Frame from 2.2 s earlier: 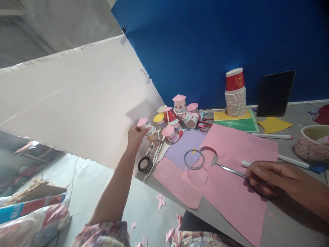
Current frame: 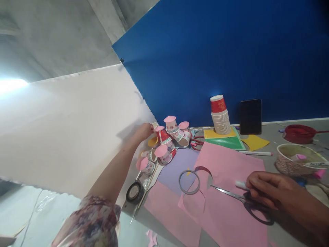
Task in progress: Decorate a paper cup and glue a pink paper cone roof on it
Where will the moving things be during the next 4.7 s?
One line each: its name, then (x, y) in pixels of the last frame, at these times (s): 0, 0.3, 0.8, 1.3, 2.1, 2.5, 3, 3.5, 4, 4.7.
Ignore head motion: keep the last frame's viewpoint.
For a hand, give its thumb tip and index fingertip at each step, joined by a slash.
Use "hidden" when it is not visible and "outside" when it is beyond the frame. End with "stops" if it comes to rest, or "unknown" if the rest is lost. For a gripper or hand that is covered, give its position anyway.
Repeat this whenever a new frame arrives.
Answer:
white paper cup: (155, 128) (153, 124) (222, 164) (256, 171) (214, 162) (215, 164) (217, 166) (224, 196) (225, 190) (225, 178)
small glue stick: (242, 185) (242, 185) (250, 186) (248, 182) (246, 178) (223, 133) (205, 141) (190, 148) stops
left hand: (156, 131)/(155, 128) (152, 123)/(151, 121) (215, 168)/(207, 170) (267, 192)/(249, 152) (213, 158)/(214, 151) (213, 159)/(218, 154) (216, 161)/(220, 157) (215, 190)/(246, 193) (217, 181)/(241, 179) (222, 172)/(238, 170)
right hand: (246, 175)/(256, 197) (243, 178)/(254, 201) (246, 193)/(241, 160) (255, 172)/(247, 157) (251, 183)/(254, 184) (223, 142)/(225, 138) unknown

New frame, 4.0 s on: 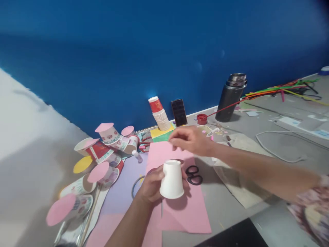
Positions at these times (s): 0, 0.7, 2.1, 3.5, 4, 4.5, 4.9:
white paper cup: (172, 179) (171, 169) (169, 166) (168, 164) (170, 163) stops
white marker with pink end: (204, 133) (204, 133) (215, 114) (193, 150) (194, 161) stops
left hand: (165, 175)/(181, 163) (167, 164)/(178, 157) (165, 160)/(174, 153) (161, 155)/(172, 153) (163, 157)/(172, 154) stops
right hand: (170, 139)/(169, 142) (202, 133)/(201, 133) (215, 109)/(218, 114) (189, 147)/(190, 149) (187, 161)/(188, 164) stops

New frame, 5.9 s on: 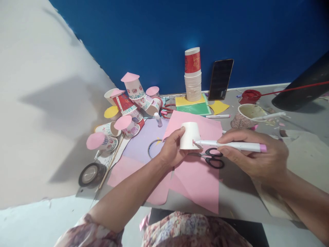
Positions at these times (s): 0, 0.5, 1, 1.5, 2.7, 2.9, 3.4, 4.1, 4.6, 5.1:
white marker with pink end: (230, 145) (230, 148) (230, 148) (231, 146) (231, 147) (231, 147) (236, 143) stops
right hand: (219, 144)/(220, 147) (220, 146)/(220, 149) (220, 147)/(219, 150) (220, 143)/(220, 148) (221, 145)/(221, 149) (220, 145)/(220, 148) (224, 139)/(223, 145) (224, 138)/(224, 143) stops

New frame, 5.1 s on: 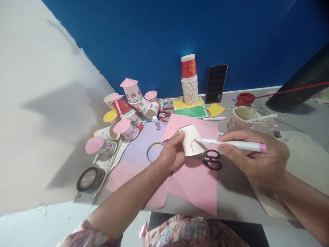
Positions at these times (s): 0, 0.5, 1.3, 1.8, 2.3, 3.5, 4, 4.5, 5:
white marker with pink end: (231, 144) (234, 143) (237, 142) (238, 144) (240, 143) (239, 143) (239, 144) (240, 145) (237, 146)
left hand: (186, 130)/(193, 126) (185, 130)/(193, 128) (184, 130)/(193, 128) (184, 129)/(194, 128) (184, 129)/(194, 128) (188, 132)/(193, 130) (191, 135)/(193, 130) stops
right hand: (220, 140)/(220, 144) (222, 138)/(222, 143) (225, 138)/(225, 142) (227, 140)/(226, 145) (231, 139)/(228, 146) (228, 138)/(227, 144) (227, 140)/(227, 145) (227, 142)/(226, 147) (224, 143)/(225, 150)

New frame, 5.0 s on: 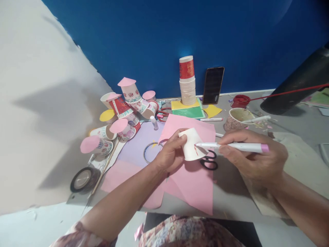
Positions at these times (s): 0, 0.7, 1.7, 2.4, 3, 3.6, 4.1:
white marker with pink end: (232, 146) (234, 145) (234, 143) (237, 141) (240, 141) stops
right hand: (219, 143)/(220, 150) (222, 141)/(222, 147) (225, 138)/(224, 146) (229, 137)/(227, 145) (231, 137)/(228, 146) stops

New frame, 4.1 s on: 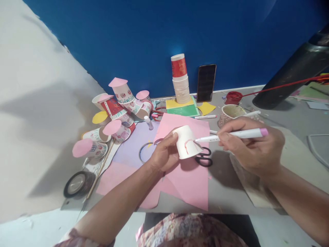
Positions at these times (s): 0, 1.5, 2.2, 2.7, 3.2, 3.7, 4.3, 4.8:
white marker with pink end: (231, 136) (226, 149) (226, 145) (224, 148) (223, 145) (224, 145) (229, 136) (227, 139)
right hand: (222, 133)/(221, 140) (214, 146)/(217, 156) (214, 140)/(215, 149) (211, 144)/(213, 152) (212, 142)/(212, 152) (213, 141)/(213, 150) (219, 133)/(220, 141) (217, 135)/(218, 143)

